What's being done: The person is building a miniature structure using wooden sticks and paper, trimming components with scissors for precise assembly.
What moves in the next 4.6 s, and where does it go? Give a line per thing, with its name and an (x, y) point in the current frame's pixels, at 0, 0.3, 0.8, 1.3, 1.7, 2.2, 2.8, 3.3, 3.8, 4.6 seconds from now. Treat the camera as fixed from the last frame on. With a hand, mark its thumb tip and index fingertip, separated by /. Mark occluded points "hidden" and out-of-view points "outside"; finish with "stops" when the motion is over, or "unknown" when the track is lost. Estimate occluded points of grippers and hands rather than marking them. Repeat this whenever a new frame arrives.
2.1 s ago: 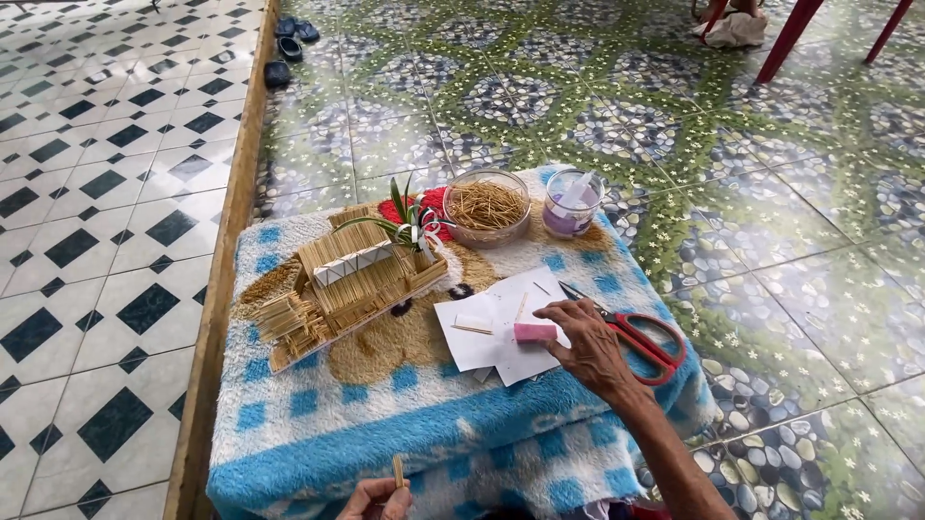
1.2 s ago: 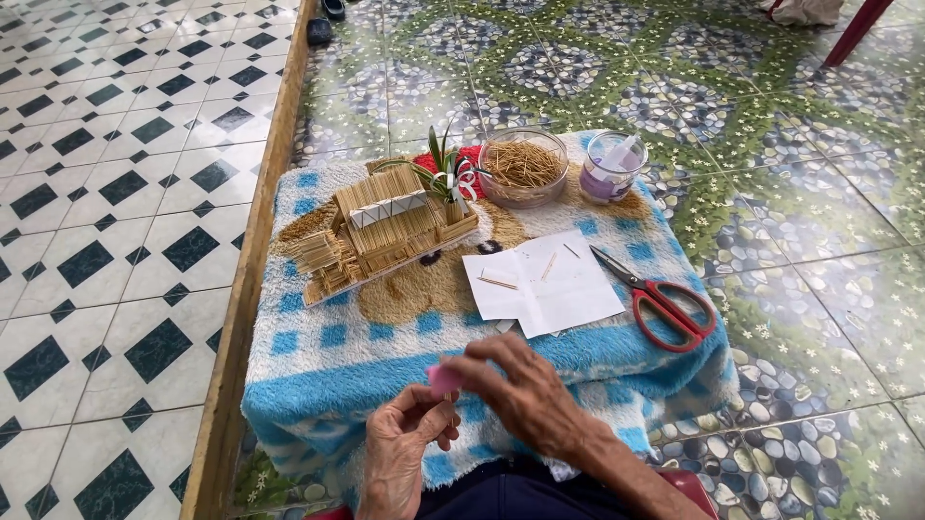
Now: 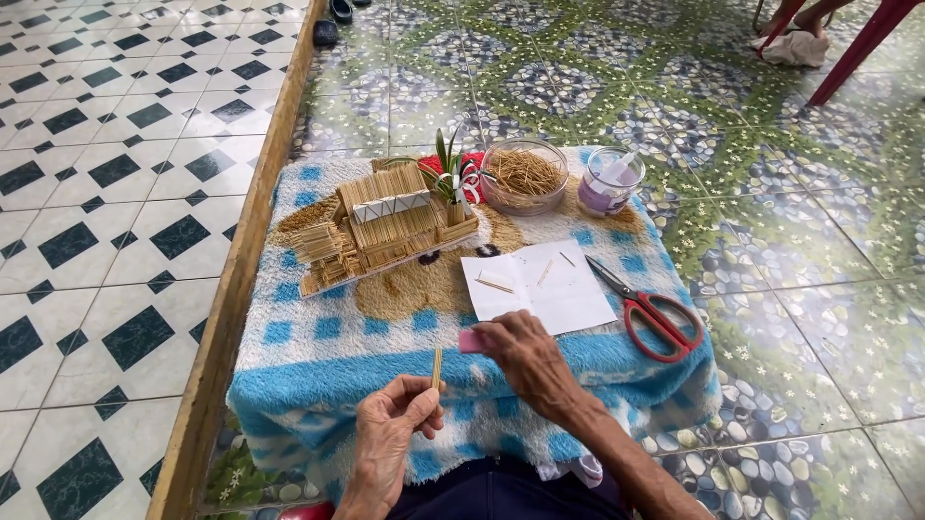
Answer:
pink sanding block: (474, 341) (459, 349) (460, 347) (459, 351) (461, 342) (429, 379) (464, 333) (450, 342) (439, 356) (434, 330)
small bunch of wooden sticks: (437, 370) (436, 372) (426, 370) (415, 374) (412, 368) (427, 361) (433, 378) (434, 374) (434, 383) (416, 362)
left hand: (436, 393)/(442, 389) (426, 388)/(426, 394) (432, 387)/(433, 380) (422, 383)/(427, 385) (421, 382)/(420, 381) (440, 394)/(440, 390) (448, 401)/(441, 396) (440, 395)/(445, 382) (442, 396)/(438, 385) (422, 383)/(427, 378)
right hand: (484, 347)/(476, 326) (464, 353)/(456, 327) (440, 382)/(439, 393) (459, 353)/(462, 343) (472, 349)/(464, 332) (458, 369)/(439, 355) (477, 347)/(466, 332) (469, 356)/(455, 344) (459, 364)/(451, 349) (449, 334)/(439, 325)

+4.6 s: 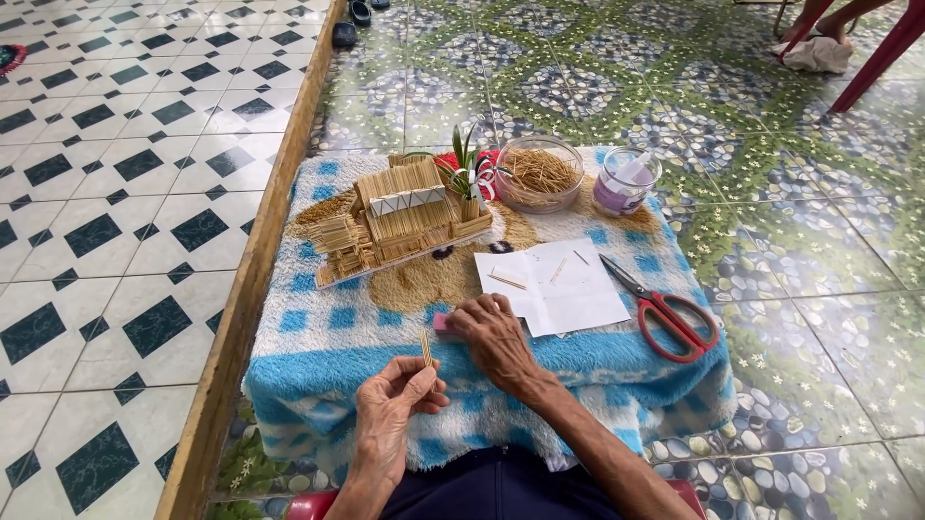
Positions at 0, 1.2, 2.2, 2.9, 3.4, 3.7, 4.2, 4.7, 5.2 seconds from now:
small bunch of wooden sticks: (426, 351) (480, 411) (572, 270) stops
left hand: (432, 371)/(437, 367) (478, 417)/(476, 403) (456, 397)/(465, 381) (443, 386)/(450, 375) (398, 336)/(397, 327) (404, 315)/(403, 307) (404, 303)/(407, 298) (399, 308)/(401, 305) (398, 310)/(401, 306)
right hand: (459, 326)/(449, 317) (500, 401)/(517, 410) (583, 266)/(582, 257) (599, 267)/(579, 266) (582, 262)/(587, 259) (576, 220)/(579, 219) (564, 164)/(561, 153) (541, 160)/(554, 162) (544, 166)/(549, 164)

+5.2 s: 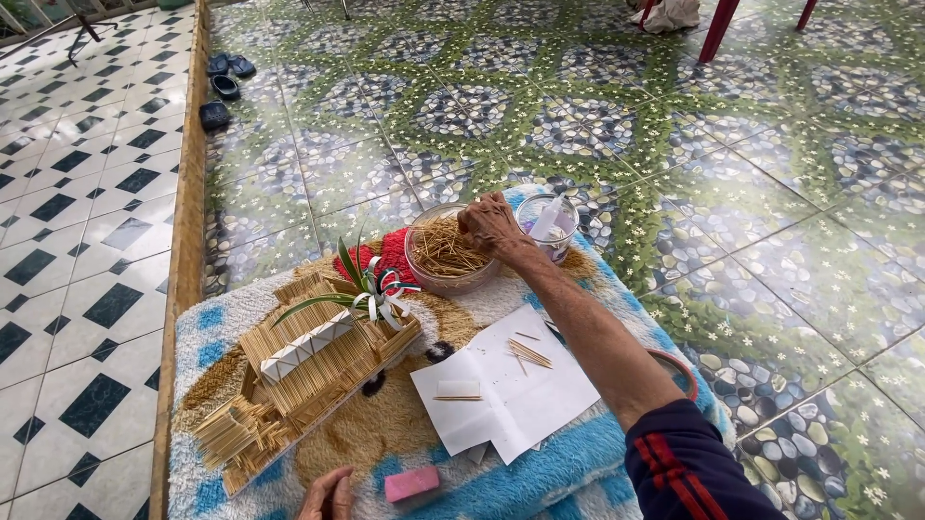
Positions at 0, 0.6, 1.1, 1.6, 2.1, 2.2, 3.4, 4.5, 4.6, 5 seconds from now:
pink sanding block: (412, 484) (412, 484) (412, 484) (412, 484) (412, 484) (412, 484) (412, 484) outside (407, 485) outside
small bunch of wooden sticks: hidden (467, 221) (431, 348) outside outside outside outside outside outside outside
left hand: (345, 481)/(349, 469) (344, 479)/(348, 468) (356, 483)/(355, 472) outside outside outside outside outside outside outside
right hand: (462, 238)/(466, 234) (458, 203)/(459, 203) (432, 319)/(434, 322) outside outside outside outside outside outside outside

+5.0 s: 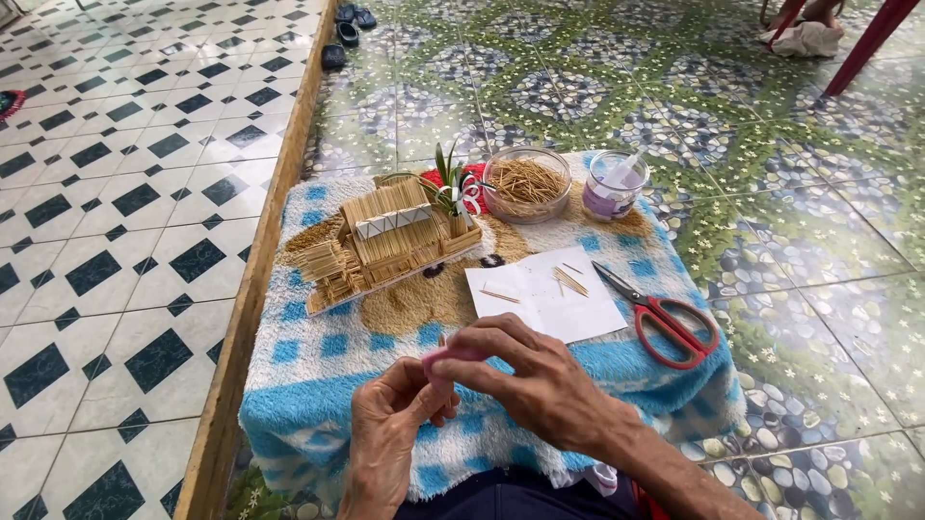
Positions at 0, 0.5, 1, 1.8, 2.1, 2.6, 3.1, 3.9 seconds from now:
pink sanding block: (444, 361) (459, 380) (461, 374) (451, 364) (434, 338) (445, 337) stops
small bunch of wooden sticks: (442, 344) (456, 359) hidden hidden (422, 351) (413, 338) (437, 340) (461, 346)
left hand: (452, 386)/(453, 380) (461, 395)/(462, 391) (463, 398)/(472, 395) (461, 393)/(464, 384) (433, 373)/(431, 367) (428, 352)/(419, 347) (447, 345)/(448, 346) (454, 370)/(460, 368)
right hand: (466, 363)/(448, 348) (482, 378)/(461, 368) (485, 380)/(464, 364) (477, 366)/(471, 350) (443, 345)/(437, 335) (430, 354)/(429, 350) (459, 333)/(459, 330) (467, 306)/(471, 313)

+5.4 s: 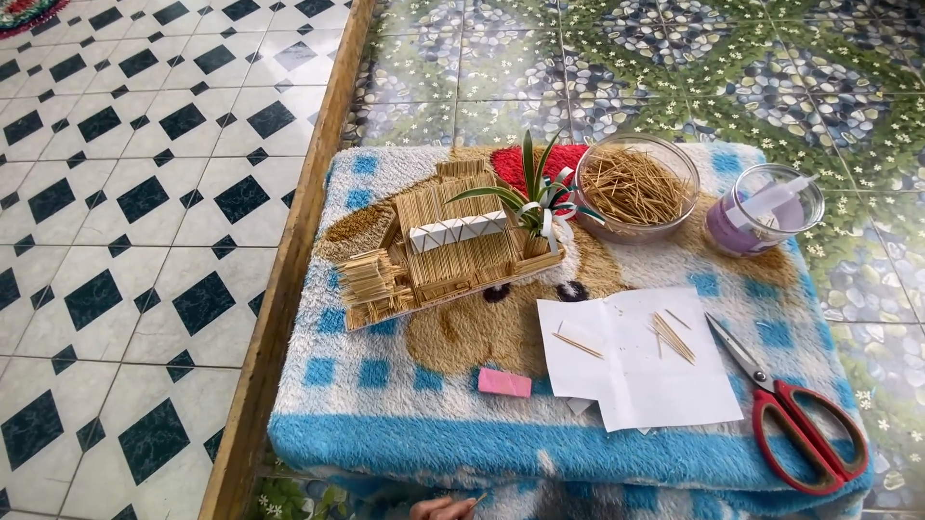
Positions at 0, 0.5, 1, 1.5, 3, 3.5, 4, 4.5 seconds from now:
pink sanding block: (504, 383) (493, 381) (488, 437) (511, 438) (512, 450) (515, 455) (512, 455) (505, 463)
small bunch of wooden sticks: (477, 500) (445, 471) (449, 470) (478, 503) (484, 519) (485, 519) stops
left hand: (473, 512)/(468, 497) (451, 491)/(450, 485) (455, 496)/(460, 481) outside outside outside outside outside
right hand: outside/(475, 503) (517, 392)/(500, 377) (491, 468)/(473, 430) (520, 492)/(500, 462) (524, 492)/(499, 469) (524, 499)/(504, 468) (527, 492)/(507, 472) (523, 499)/(503, 476)

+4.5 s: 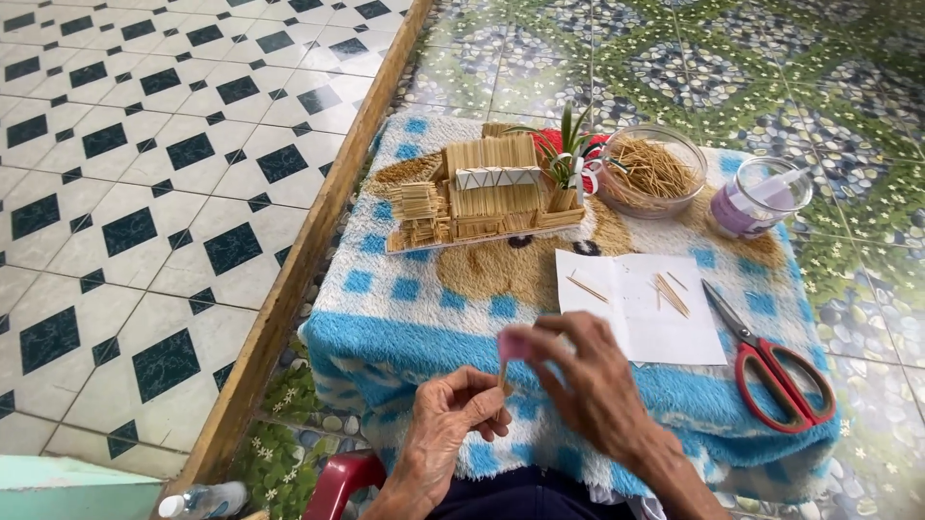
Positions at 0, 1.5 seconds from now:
pink sanding block: (517, 344) (512, 308)
small bunch of wooden sticks: (503, 373) (492, 357)
right hand: (534, 356)/(522, 327) (538, 318)/(517, 297)

